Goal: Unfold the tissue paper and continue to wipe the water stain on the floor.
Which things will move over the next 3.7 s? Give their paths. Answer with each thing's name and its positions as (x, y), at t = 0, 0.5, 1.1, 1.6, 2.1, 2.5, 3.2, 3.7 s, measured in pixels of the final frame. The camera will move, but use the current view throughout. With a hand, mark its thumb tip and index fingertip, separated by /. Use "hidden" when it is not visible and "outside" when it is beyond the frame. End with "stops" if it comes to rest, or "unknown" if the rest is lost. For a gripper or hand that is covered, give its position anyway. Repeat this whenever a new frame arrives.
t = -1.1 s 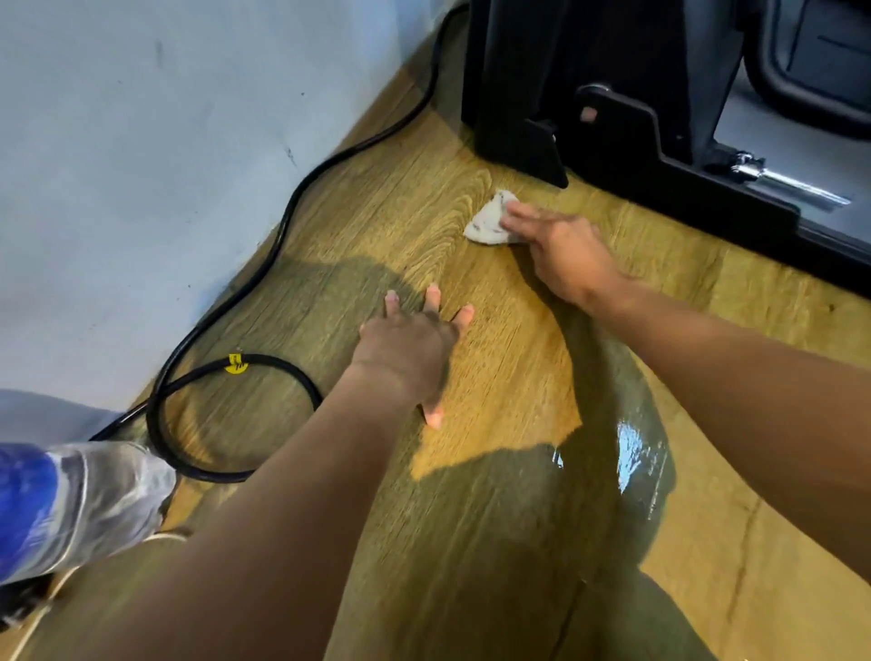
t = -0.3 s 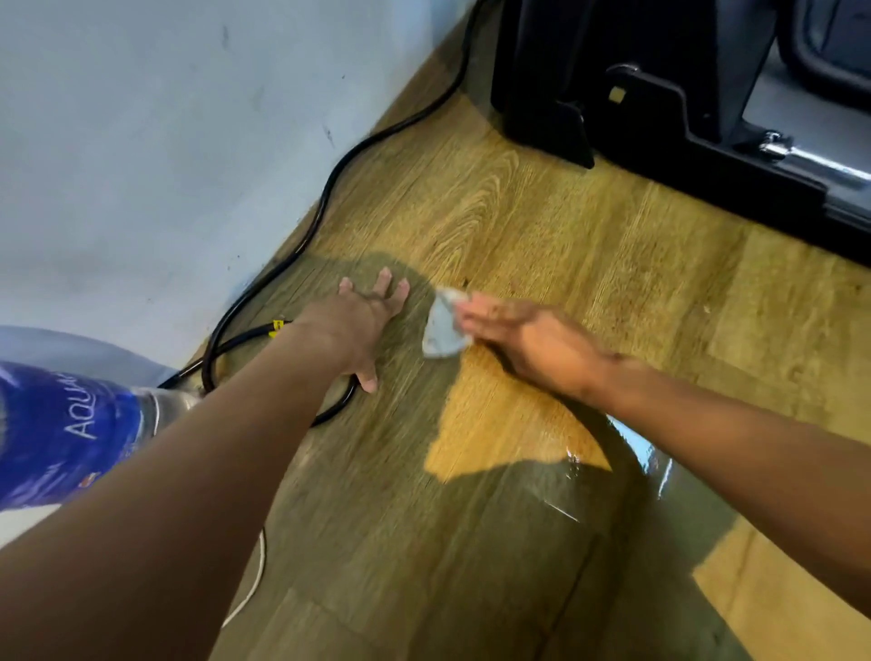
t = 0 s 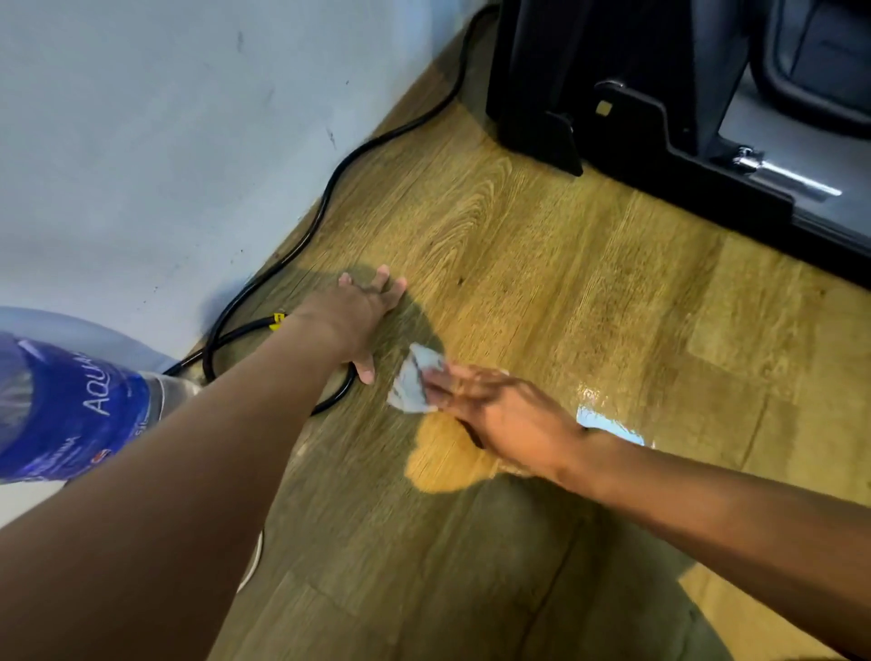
white tissue paper: (415, 380) (378, 470) (415, 265) (494, 169) (422, 466) (521, 391) (793, 293) outside
left hand: (361, 381)/(402, 276) (364, 382)/(384, 283) (358, 365)/(378, 282) (395, 350)/(385, 292) (392, 326)/(380, 301) (499, 369)/(518, 346) (789, 241)/(800, 244) (868, 220)/outside
right hand: (499, 421)/(431, 399) (434, 472)/(387, 464) (462, 280)/(424, 255) (525, 209)/(494, 187) (488, 465)/(438, 466) (551, 379)/(534, 347) outside/(861, 255) outside

